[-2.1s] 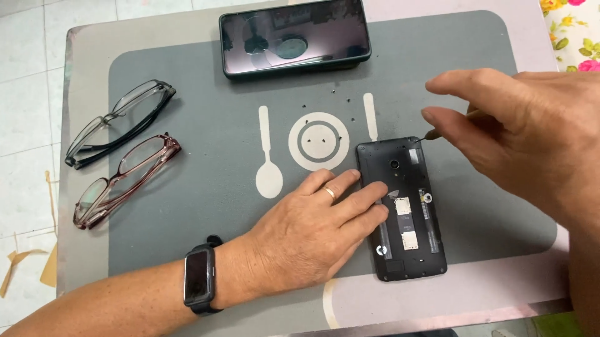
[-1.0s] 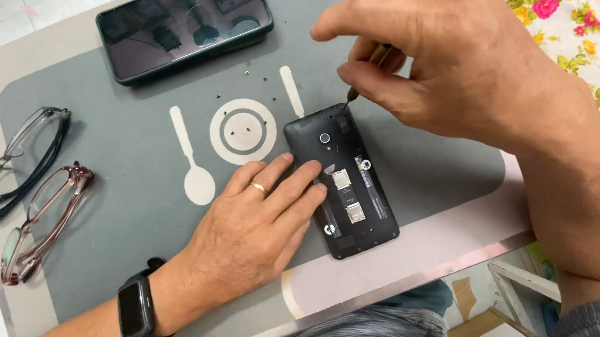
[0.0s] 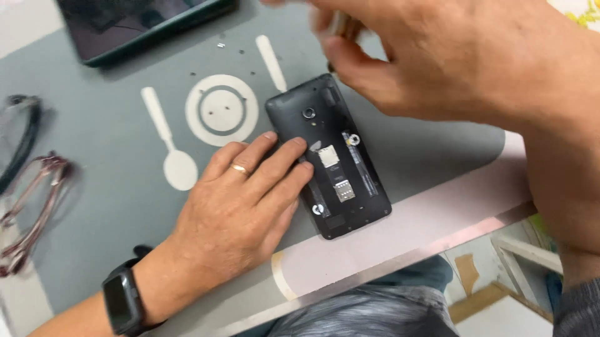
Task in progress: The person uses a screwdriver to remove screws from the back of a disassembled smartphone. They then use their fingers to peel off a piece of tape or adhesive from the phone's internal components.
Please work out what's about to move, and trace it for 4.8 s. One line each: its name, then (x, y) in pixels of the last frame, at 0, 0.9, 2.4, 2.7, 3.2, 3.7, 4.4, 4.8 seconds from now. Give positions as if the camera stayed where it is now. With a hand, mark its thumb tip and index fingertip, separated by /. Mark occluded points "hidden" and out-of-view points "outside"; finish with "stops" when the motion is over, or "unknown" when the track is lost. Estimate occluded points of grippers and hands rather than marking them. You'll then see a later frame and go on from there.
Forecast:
gold precision screwdriver: (341, 30) (323, 31) (317, 42) (319, 25) (322, 34) (323, 26) (324, 44) (322, 34)
black smartphone with back cover removed: (328, 156) (328, 156) (328, 156) (328, 156) (328, 156) (328, 156) (322, 166) (322, 169)
left hand: (294, 191)/(304, 168) (296, 219)/(308, 173) (299, 239)/(312, 198) (299, 243)/(311, 199) (300, 244)/(309, 203) (297, 244)/(316, 203) (299, 246)/(325, 206) (298, 248)/(331, 210)
right hand: (345, 31)/(338, 23) outside outside (310, 7)/outside (305, 23)/outside outside (331, 36)/outside (324, 38)/outside

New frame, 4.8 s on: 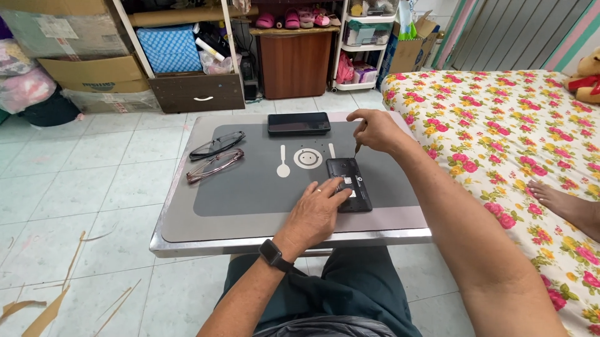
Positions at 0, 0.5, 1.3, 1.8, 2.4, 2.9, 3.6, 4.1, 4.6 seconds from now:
left hand: (332, 203)/(350, 194) (329, 198)/(331, 191) (340, 206)/(344, 201) (342, 208)/(347, 201) stops

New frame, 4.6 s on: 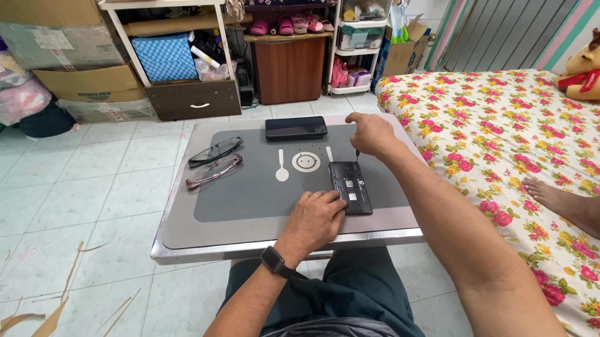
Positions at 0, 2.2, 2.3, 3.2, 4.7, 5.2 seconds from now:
right hand: (358, 134)/(350, 121) (359, 129)/(362, 127) (362, 133)/(358, 120) (361, 129)/(361, 124) (364, 131)/(359, 122) (362, 135)/(353, 121)

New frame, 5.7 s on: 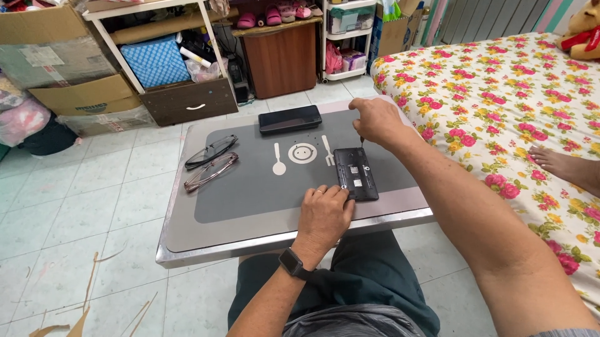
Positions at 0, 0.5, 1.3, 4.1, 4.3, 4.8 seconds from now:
gold precision screwdriver: (362, 136) (361, 136) (361, 122) hidden (376, 124) (373, 121)
black smartphone with back cover removed: (356, 173) (355, 172) (351, 152) stops
left hand: (354, 202)/(347, 194) (351, 203)/(346, 196) (366, 184)/(366, 167) (351, 187)/(337, 178) (353, 178)/(342, 168) (329, 170)/(343, 164)

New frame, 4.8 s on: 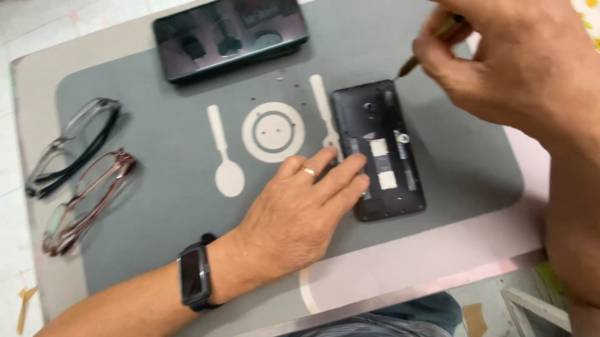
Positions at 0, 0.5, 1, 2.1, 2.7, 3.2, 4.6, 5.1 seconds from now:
gold precision screwdriver: (433, 43) (434, 49) (425, 50) (423, 42) (426, 40) (425, 40) (303, 93) (337, 92)
tiny black screw: (263, 131) (263, 131) (263, 131) (263, 131) (263, 131) (263, 131) (263, 131) (327, 179)
left hand: (329, 193)/(360, 177) (335, 191)/(360, 177) (327, 196)/(359, 176) (328, 200)/(360, 175) (331, 199)/(361, 174) (331, 196)/(358, 175) (344, 200)/(362, 173) (341, 201)/(362, 177)
right hand: (430, 38)/(435, 46) (433, 47)/(398, 7) (432, 50)/(383, 15) (413, 33)/outside (422, 40)/outside (411, 37)/outside (296, 97)/(284, 44) (329, 90)/(338, 26)

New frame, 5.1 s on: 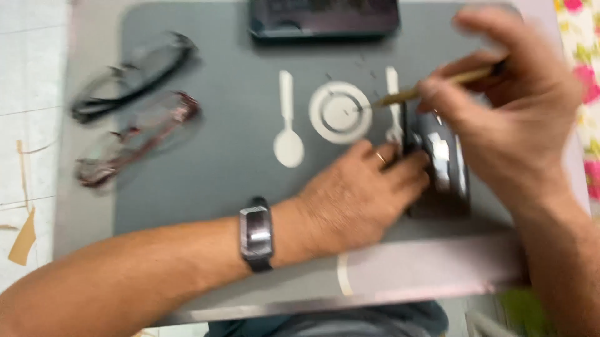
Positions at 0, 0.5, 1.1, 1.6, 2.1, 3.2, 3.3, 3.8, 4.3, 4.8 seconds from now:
gold precision screwdriver: (436, 86) (526, 227) (497, 223) (495, 228) (494, 230) hidden hidden hidden (458, 223) hidden
tiny black screw: (382, 171) (429, 229) (413, 207) (411, 208) (411, 209) hidden hidden hidden hidden hidden
left hand: (400, 194)/(424, 175) (389, 181)/(418, 175) (384, 177)/(417, 176) (389, 181)/(422, 175) (393, 183)/(423, 175) (385, 183)/(419, 182) (385, 186)/(421, 180) (386, 181)/(422, 176) (387, 182)/(420, 177) (379, 180)/(418, 181)
right hand: (424, 83)/(468, 23) (525, 208)/(580, 175) (502, 198)/(550, 191) (497, 205)/(548, 198) (488, 206)/(543, 200) (465, 222)/(438, 211) (449, 224)/(441, 210) (448, 216)/(434, 193) (438, 213)/(443, 190) (436, 215)/(432, 201)

